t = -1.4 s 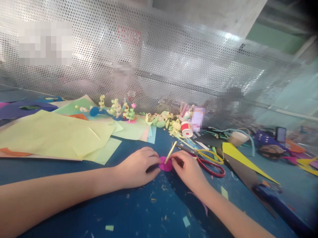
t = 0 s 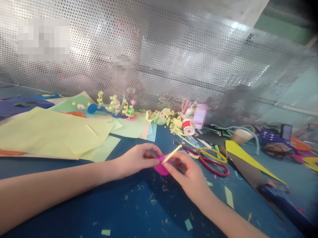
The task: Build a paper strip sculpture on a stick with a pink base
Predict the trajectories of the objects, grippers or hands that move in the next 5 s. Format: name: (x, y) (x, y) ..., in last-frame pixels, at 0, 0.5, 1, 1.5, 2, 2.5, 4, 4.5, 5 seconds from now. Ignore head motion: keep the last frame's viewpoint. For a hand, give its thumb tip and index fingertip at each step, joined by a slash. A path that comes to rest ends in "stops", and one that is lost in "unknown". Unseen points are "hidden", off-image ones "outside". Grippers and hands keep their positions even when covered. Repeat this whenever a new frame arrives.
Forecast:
pink disc base with yellow stick: (162, 165) (162, 167) (161, 169) (161, 176) (162, 175) (161, 166) (159, 162) stops
left hand: (163, 161)/(162, 157) (163, 167)/(164, 161) (164, 163)/(165, 166) (164, 170)/(165, 173) (164, 173)/(167, 171) (162, 166)/(168, 159) (161, 164)/(161, 159) (160, 164)/(159, 160) (157, 165)/(158, 162)
right hand: (167, 163)/(166, 160) (166, 165)/(165, 166) (168, 164)/(167, 160) (176, 158)/(171, 156) (173, 161)/(168, 158) (167, 165)/(163, 161) (165, 164)/(165, 166) (163, 165)/(162, 167) (163, 166)/(162, 168)

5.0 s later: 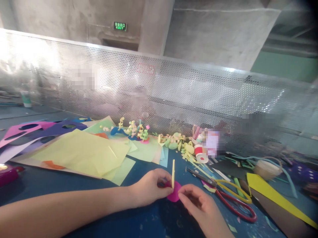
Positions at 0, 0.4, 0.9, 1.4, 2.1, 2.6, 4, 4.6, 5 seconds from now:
left hand: (173, 192)/(174, 189) (172, 191)/(174, 192) (172, 192)/(175, 192) (174, 192)/(175, 191) (175, 192)/(175, 191) (179, 194)/(179, 185) (174, 184)/(178, 186) (175, 182)/(176, 175) (179, 197)/(182, 187)
right hand: (179, 194)/(178, 196) (179, 193)/(177, 195) (178, 194)/(177, 195) (177, 196)/(176, 196) (179, 193)/(177, 192) (177, 193)/(175, 196) (180, 191)/(177, 192) (183, 190)/(179, 188) (181, 192)/(178, 189)

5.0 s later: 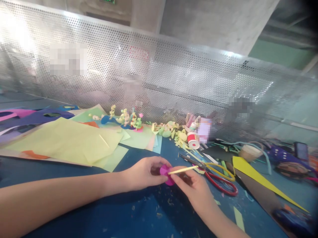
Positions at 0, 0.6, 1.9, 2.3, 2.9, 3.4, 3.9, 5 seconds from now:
pink disc base with yellow stick: (167, 174) (163, 161) (165, 173) (166, 181) (166, 181) (168, 181) stops
left hand: (170, 179)/(173, 171) (162, 160)/(163, 157) (165, 168)/(166, 169) (158, 161)/(163, 159) (160, 166)/(168, 164) (162, 178)/(168, 170) (162, 179)/(168, 171) (170, 176)/(171, 177)
right hand: (172, 175)/(169, 172) (176, 170)/(178, 165) (173, 174)/(169, 174) (177, 175)/(175, 175) (177, 178)/(175, 174) (171, 176)/(169, 177) (170, 178)/(165, 179) (178, 183)/(172, 179)

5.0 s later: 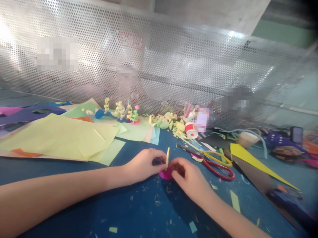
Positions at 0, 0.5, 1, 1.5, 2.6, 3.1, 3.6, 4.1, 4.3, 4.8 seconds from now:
pink disc base with yellow stick: (166, 172) (167, 172) (167, 172) (167, 171) (167, 171) (166, 171) (162, 161) (167, 152) stops
large pale yellow paper sheet: (60, 136) (60, 136) (60, 136) (60, 136) (60, 136) (60, 136) (60, 136) (60, 136) (60, 136) (70, 144)
left hand: (167, 166)/(168, 167) (167, 171)/(170, 167) (168, 167)/(170, 167) (168, 167)/(170, 168) (163, 164)/(164, 162) (168, 181)/(168, 161) (166, 169)/(160, 155) (172, 158)/(164, 143) (145, 136)/(143, 134) (94, 134)/(105, 124)
right hand: (175, 172)/(169, 169) (175, 171)/(170, 169) (174, 165)/(169, 165) (173, 166)/(168, 167) (179, 161)/(174, 161) (176, 166)/(170, 164) (173, 165)/(171, 163) (176, 163)/(178, 164) (175, 164)/(178, 166) (173, 166)/(177, 168)

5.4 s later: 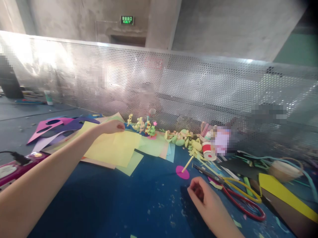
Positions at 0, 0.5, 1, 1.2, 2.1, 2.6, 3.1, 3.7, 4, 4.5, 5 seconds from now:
large pale yellow paper sheet: (103, 145) (106, 144) (106, 146) (104, 142) (129, 179) (142, 212) (157, 215) (174, 215) (173, 213) (171, 216) (152, 221)
left hand: (124, 131)/(123, 132) (129, 127)/(126, 130) (136, 127)/(130, 130) (134, 120)/(126, 126) (168, 121)/(151, 134) (170, 169)/(168, 166) (138, 152)/(138, 145) outside outside outside unknown
right hand: (189, 187)/(192, 190) (188, 188)/(189, 190) (189, 189)/(188, 190) (189, 189)/(188, 190) (189, 194)/(187, 184) (195, 202)/(198, 199) (213, 209)/(207, 214) outside outside outside (215, 225)/(202, 206)

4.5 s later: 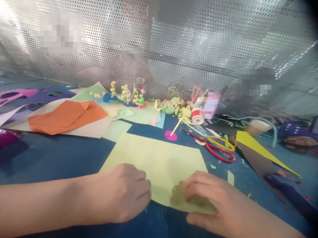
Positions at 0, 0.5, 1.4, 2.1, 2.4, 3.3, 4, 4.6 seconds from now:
large pale yellow paper sheet: (157, 169) (138, 175) (95, 190) (148, 172) (162, 167) (151, 158) (154, 157) (156, 155)
right hand: (186, 208)/(185, 200) (193, 169)/(184, 158) (165, 202)/(163, 195) unknown

